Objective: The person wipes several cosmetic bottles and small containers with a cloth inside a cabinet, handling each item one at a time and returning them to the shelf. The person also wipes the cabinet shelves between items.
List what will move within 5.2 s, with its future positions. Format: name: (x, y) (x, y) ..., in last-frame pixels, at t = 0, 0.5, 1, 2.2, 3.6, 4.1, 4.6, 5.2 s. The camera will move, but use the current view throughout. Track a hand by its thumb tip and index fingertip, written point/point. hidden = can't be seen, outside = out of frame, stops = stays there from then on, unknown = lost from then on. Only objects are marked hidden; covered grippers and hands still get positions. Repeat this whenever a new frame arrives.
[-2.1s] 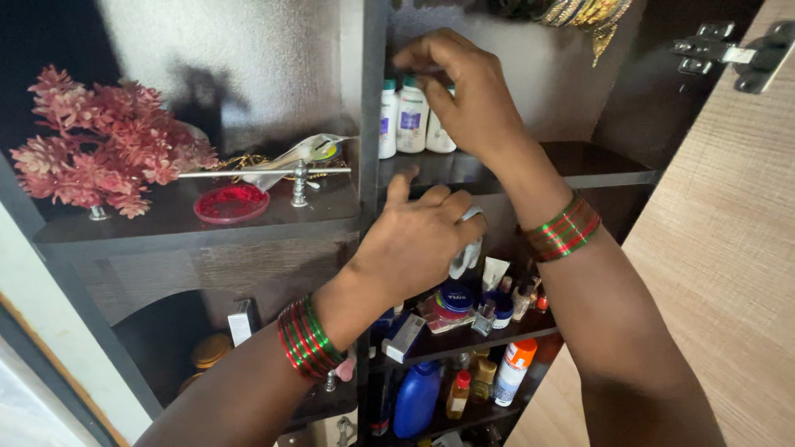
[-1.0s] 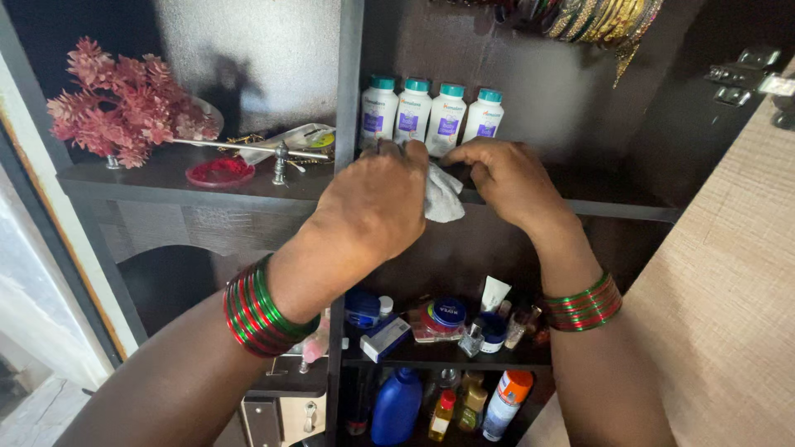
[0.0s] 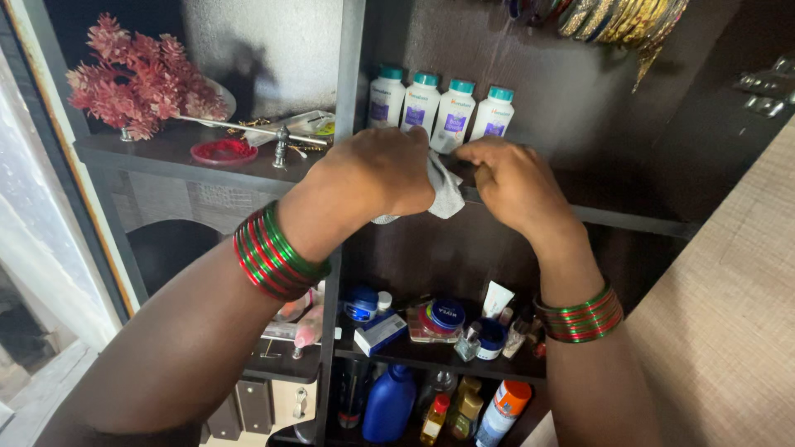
grey cloth: (442, 190) (446, 185) (526, 307) outside (573, 434) (543, 438) (486, 431) (509, 420)
glass foundation bottle with dark cap: (515, 335) (515, 335) (515, 335) (515, 335) (527, 369) (527, 400) (522, 409) hidden
left hand: (409, 176)/(406, 157) (419, 185)/(419, 149) (498, 313)/(527, 250) (464, 359)/(478, 325) (522, 353)/(531, 338) (520, 404)/(537, 386) (495, 382)/(548, 424) (490, 389)/(548, 421)
right hand: (480, 166)/(459, 151) (496, 158)/(473, 141) (475, 340)/(535, 302) outside (549, 431)/(588, 413) (513, 427)/(563, 413) outside/(488, 412) (500, 444)/(509, 408)

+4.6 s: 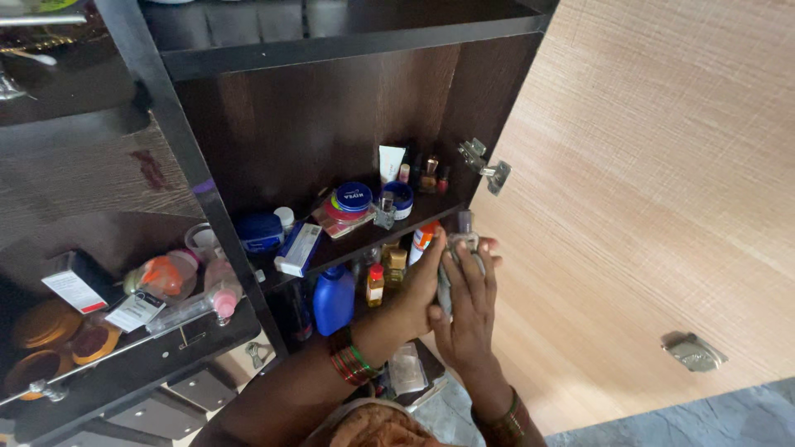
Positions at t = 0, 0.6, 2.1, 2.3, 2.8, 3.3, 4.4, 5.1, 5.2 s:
grey cloth: (452, 271) (465, 252) (453, 275) (460, 277) (460, 280) (474, 274) (530, 288) (530, 282) (522, 289)
glass foundation bottle with dark cap: (465, 238) hidden (457, 243) (464, 247) (449, 248) (454, 255) (481, 261) (482, 295) (476, 279)
left hand: (439, 230)/(488, 238) (436, 237)/(484, 236) (436, 227)/(461, 238) (442, 232)/(473, 251) (447, 238)/(469, 219) (462, 242)/(484, 212) (485, 277)/(491, 259) (491, 324)/(480, 285) (488, 301)/(475, 272)
right hand: (436, 298)/(448, 256) (465, 274)/(463, 243) (442, 292)/(453, 258) (457, 296)/(456, 261) (460, 291)/(463, 265) (477, 283)/(473, 250) (519, 291)/(539, 261) (538, 268)/(531, 260) (531, 280)/(529, 260)

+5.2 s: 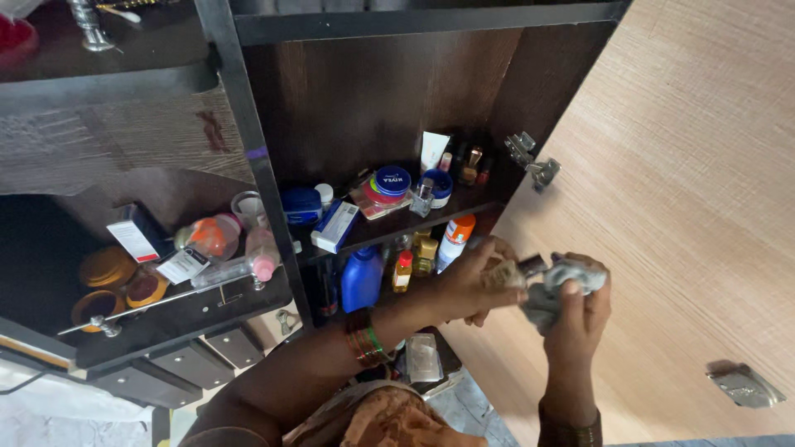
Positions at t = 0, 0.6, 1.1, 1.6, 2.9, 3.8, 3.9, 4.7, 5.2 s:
grey cloth: (559, 289) (512, 281) (526, 282) (583, 267) (537, 288) (576, 294) (566, 290) (554, 293) (533, 316)
glass foundation bottle with dark cap: (511, 273) (505, 263) (499, 290) (510, 275) (520, 253) (538, 281) (539, 282) (522, 251) (515, 258)
left hand: (522, 297)/(511, 266) (496, 253)/(510, 265) (503, 253)/(516, 264) (526, 294)/(528, 268) (511, 244)/(528, 232) (539, 279)/(549, 259) (540, 281)/(552, 261) (519, 246)/(517, 231) (509, 242)/(518, 234)
right hand: (570, 281)/(570, 260) (506, 293)/(518, 263) (524, 283)/(535, 263) (580, 271)/(575, 249) (508, 293)/(556, 248) (618, 294)/(575, 273) (571, 279)/(563, 269) (557, 279)/(569, 266) (528, 296)/(545, 277)

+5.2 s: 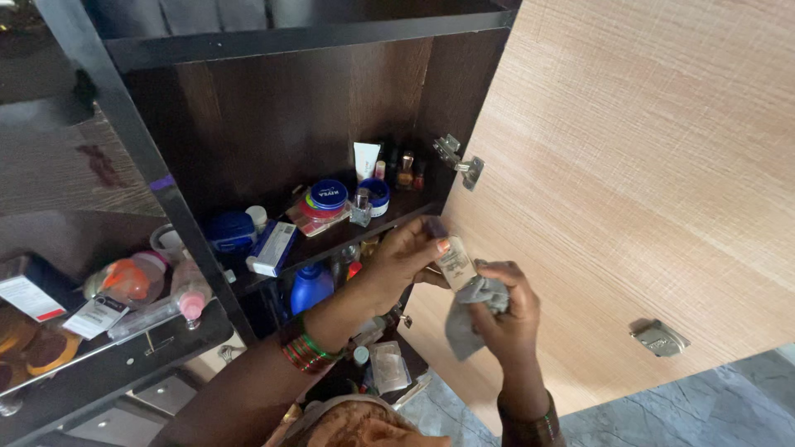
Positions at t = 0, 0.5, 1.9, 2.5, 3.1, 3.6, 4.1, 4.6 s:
grey cloth: (475, 310) (458, 305) (447, 303) (476, 293) (490, 282) (497, 275) (483, 280) (486, 282)
glass foundation bottle with dark cap: (451, 257) (455, 260) (425, 259) (436, 265) (450, 274) (444, 269) (451, 288) (463, 278)
left hand: (443, 243)/(450, 234) (456, 255)/(456, 236) (434, 246)/(443, 228) (428, 241)/(443, 221) (461, 292)/(464, 263) (455, 271)/(459, 251) (451, 259)/(467, 249) (469, 256)/(470, 239)
right hand: (469, 292)/(480, 272) (454, 301)/(483, 263) (450, 304)/(445, 293) (475, 282)/(474, 270) (503, 283)/(486, 264) (503, 268)/(494, 247) (490, 272)/(483, 253) (483, 249)/(490, 241)

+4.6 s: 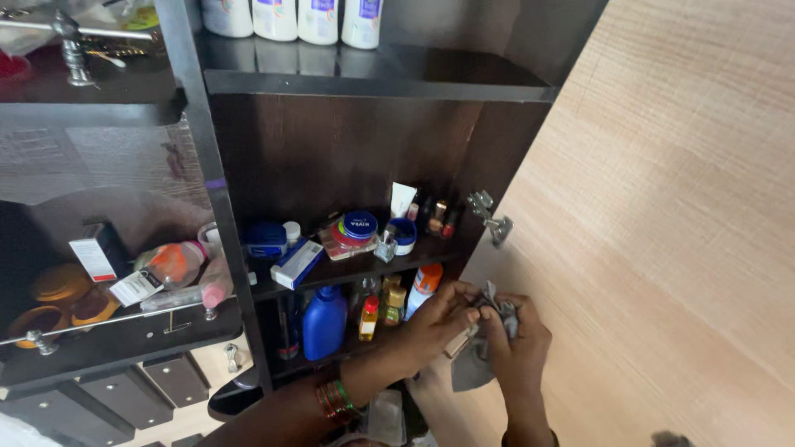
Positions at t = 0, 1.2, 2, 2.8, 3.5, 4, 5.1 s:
grey cloth: (484, 341) (472, 250) (443, 106) (419, 132) (415, 140) (403, 141) (431, 110)
glass foundation bottle with dark cap: (463, 333) (462, 277) (511, 87) outside outside outside (391, 38)
left hand: (473, 312)/(478, 295) (437, 254)/(467, 251) (422, 110)/(444, 84) (421, 87)/(399, 53) (418, 89)/(394, 33) (419, 89)/(397, 39) (432, 59)/(415, 26)
right hand: (488, 308)/(497, 302) (450, 298)/(479, 258) (504, 107)/(520, 68) (405, 20)/outside (393, 18)/(413, 0) (415, 40)/(418, 22) (407, 231)/(488, 187)

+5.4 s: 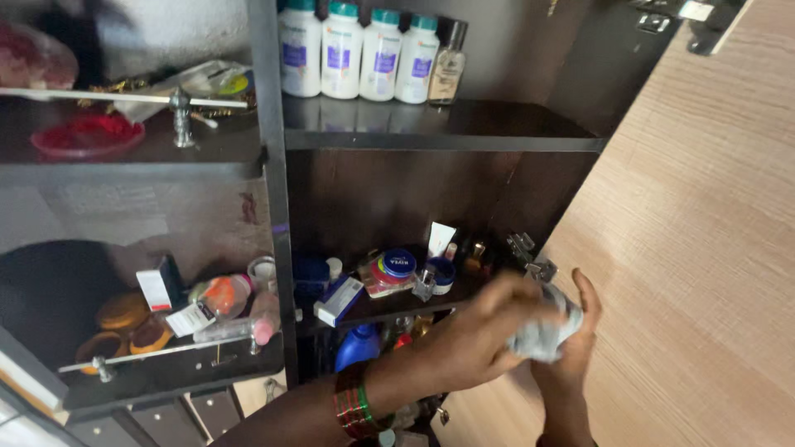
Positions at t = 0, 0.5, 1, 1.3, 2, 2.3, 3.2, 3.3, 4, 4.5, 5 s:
grey cloth: (544, 325) (552, 331) (552, 332) (530, 325) (500, 334) (500, 334) (500, 331) (500, 331) (510, 317) stops
left hand: (529, 350)/(556, 319) (536, 377)/(542, 301) (498, 348)/(510, 321) (456, 279)/(463, 260) (464, 236)/(465, 233) (461, 233)/(461, 228) (460, 232)/(468, 219) (465, 227)/(467, 222) (479, 239)/(479, 239) (475, 230)/(480, 232) (483, 254)/(484, 243)
right hand: (526, 309)/(567, 275) (547, 334)/(551, 304) (551, 324)/(551, 308) (523, 322)/(533, 305) (488, 336)/(494, 316) (487, 337)/(493, 318) (486, 332)/(492, 314) (487, 334)/(493, 315) (498, 318)/(504, 300) stops

